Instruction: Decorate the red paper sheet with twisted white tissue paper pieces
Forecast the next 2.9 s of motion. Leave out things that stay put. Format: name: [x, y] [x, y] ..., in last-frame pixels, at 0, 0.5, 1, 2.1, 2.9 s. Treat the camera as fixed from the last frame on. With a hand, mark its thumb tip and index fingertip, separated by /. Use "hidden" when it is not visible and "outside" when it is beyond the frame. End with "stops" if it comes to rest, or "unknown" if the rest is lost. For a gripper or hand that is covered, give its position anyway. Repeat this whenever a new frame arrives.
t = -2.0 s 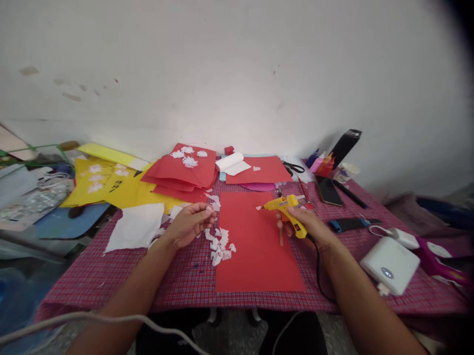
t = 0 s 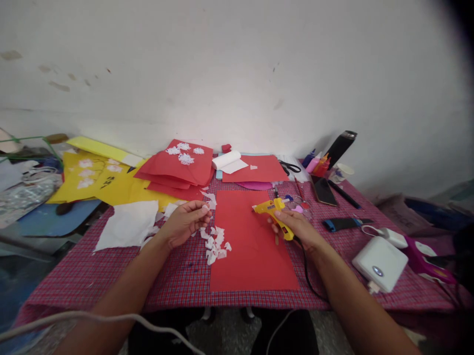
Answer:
yellow hot glue gun: [275, 212] [275, 212] [278, 212] [281, 210] [289, 209]
right hand: [274, 211]/[269, 222] [275, 212]/[271, 223] [278, 211]/[274, 222] [279, 210]/[276, 221] [292, 209]/[280, 219]

